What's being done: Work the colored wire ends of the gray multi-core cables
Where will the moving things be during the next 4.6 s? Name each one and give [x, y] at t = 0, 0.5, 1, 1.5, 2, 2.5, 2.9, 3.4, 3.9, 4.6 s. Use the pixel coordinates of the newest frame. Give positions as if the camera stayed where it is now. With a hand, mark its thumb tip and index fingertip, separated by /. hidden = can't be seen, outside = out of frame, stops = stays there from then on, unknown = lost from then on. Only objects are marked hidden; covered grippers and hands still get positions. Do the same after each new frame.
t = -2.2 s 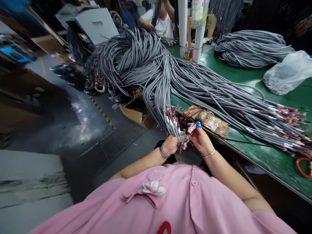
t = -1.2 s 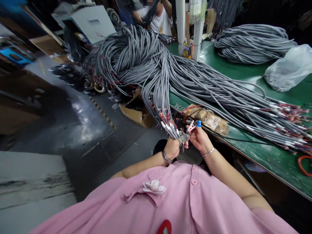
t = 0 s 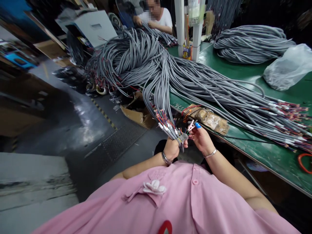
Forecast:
bunch of gray multi-core cables with colored wire ends: [171, 131] [170, 129] [171, 130] [168, 132] [169, 131] [169, 132] [167, 131] [171, 132] [169, 134] [176, 136]
left hand: [185, 135]/[185, 138] [185, 134]/[185, 137] [185, 136]/[184, 138] [184, 135]/[184, 136] [184, 134]/[184, 136] [184, 135]/[183, 137] [183, 134]/[183, 137] [187, 134]/[186, 135] [184, 137]/[184, 139] [189, 143]/[186, 146]
right hand: [197, 124]/[192, 126] [198, 121]/[191, 125] [201, 121]/[192, 126] [197, 123]/[192, 126] [196, 121]/[192, 124] [201, 122]/[191, 126] [197, 122]/[192, 126] [199, 119]/[191, 122] [198, 126]/[189, 131] [191, 136]/[189, 139]

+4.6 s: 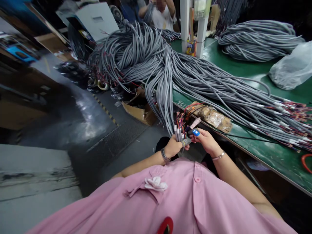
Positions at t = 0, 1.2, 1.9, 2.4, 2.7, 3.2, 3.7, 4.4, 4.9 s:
bunch of gray multi-core cables with colored wire ends: [178, 133] [176, 128] [171, 126] [174, 129] [174, 129] [170, 132] [174, 140] [170, 137] [167, 134]
left hand: [191, 141]/[188, 143] [192, 132]/[191, 136] [187, 127]/[186, 131] [189, 130]/[187, 132] [189, 130]/[188, 133] [183, 135]/[187, 136] [187, 149]/[185, 147] [183, 143]/[183, 147] [181, 137]/[182, 141]
right hand: [194, 134]/[192, 136] [201, 118]/[195, 124] [201, 119]/[195, 122] [199, 120]/[196, 123] [202, 121]/[195, 125] [198, 134]/[193, 135] [186, 144]/[185, 138] [184, 138]/[185, 140] [184, 134]/[185, 137]

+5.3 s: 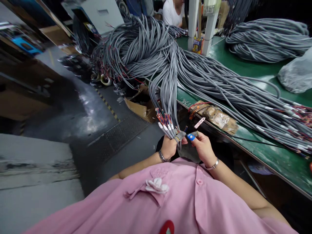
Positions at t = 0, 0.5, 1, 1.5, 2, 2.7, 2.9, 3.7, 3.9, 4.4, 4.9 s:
bunch of gray multi-core cables with colored wire ends: [170, 131] [173, 132] [176, 135] [172, 129] [178, 123] [180, 124] [178, 125] [178, 128] [178, 128] [186, 136] [178, 132]
left hand: [184, 133]/[185, 137] [188, 136]/[187, 141] [190, 140]/[189, 145] [188, 136]/[187, 139] [192, 132]/[190, 136] [193, 133]/[191, 136] [192, 134]/[190, 137] [193, 132]/[191, 137] [192, 133]/[191, 138] [195, 145]/[191, 148] [191, 139]/[191, 143]
right hand: [189, 136]/[190, 138] [193, 136]/[191, 134] [191, 135]/[192, 137] [205, 126]/[198, 130] [206, 123]/[200, 128] [207, 120]/[200, 124] [211, 121]/[200, 125] [205, 119]/[199, 123] [208, 120]/[198, 125] [192, 140]/[191, 140] [195, 138]/[194, 137]

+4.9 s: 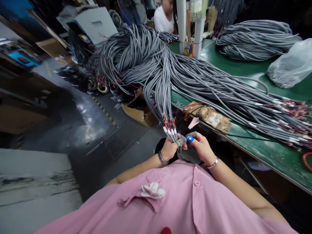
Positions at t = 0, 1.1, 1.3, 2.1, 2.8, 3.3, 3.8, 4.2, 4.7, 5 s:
bunch of gray multi-core cables with colored wire ends: [172, 134] [172, 127] [172, 126] [171, 128] [171, 128] [170, 129] [170, 129] [171, 130] [167, 133] [175, 142]
left hand: [185, 139]/[185, 143] [186, 133]/[187, 136] [187, 133]/[187, 136] [186, 133]/[187, 137] [186, 133]/[186, 137] [186, 132]/[186, 135] [186, 132]/[185, 136] [185, 133]/[186, 137] [179, 137]/[185, 138] [186, 150]/[186, 150]
right hand: [189, 139]/[188, 138] [201, 120]/[193, 125] [199, 120]/[193, 124] [198, 121]/[193, 124] [202, 120]/[193, 126] [198, 120]/[193, 125] [199, 119]/[193, 123] [203, 119]/[193, 124] [201, 133]/[197, 135] [188, 148]/[187, 142]

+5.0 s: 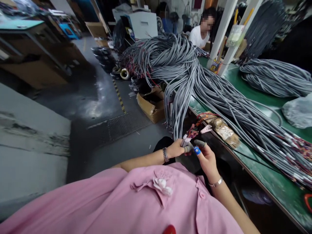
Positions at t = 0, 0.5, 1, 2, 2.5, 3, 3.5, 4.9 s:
bunch of gray multi-core cables with colored wire ends: [185, 141] [174, 139] [143, 122] [175, 135] [183, 138] [183, 133] [178, 130] [181, 136]
left hand: [194, 151]/[193, 152] [182, 148]/[184, 150] [149, 123]/[155, 127] [187, 145]/[187, 143] [194, 148]/[188, 151] [196, 142]/[192, 143] [193, 137]/[190, 139] [193, 145]/[190, 147]
right hand: [197, 150]/[196, 144] [190, 143]/[189, 140] [176, 131]/[176, 131] [188, 144]/[187, 142] [193, 144]/[193, 144] [196, 140]/[195, 140] [196, 141]/[195, 144] [193, 141]/[193, 143]

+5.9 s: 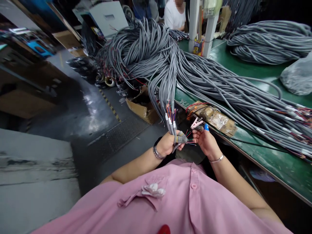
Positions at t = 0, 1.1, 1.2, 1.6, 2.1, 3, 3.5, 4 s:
left hand: [186, 139]/[184, 141] [189, 138]/[186, 140] [189, 139]/[187, 141] [190, 135]/[189, 137] [191, 134]/[189, 137] [190, 134]/[188, 137] [191, 134]/[189, 137] [187, 133]/[185, 136]
right hand: [204, 125]/[195, 129] [206, 120]/[194, 126] [204, 120]/[194, 125] [202, 121]/[197, 125] stops

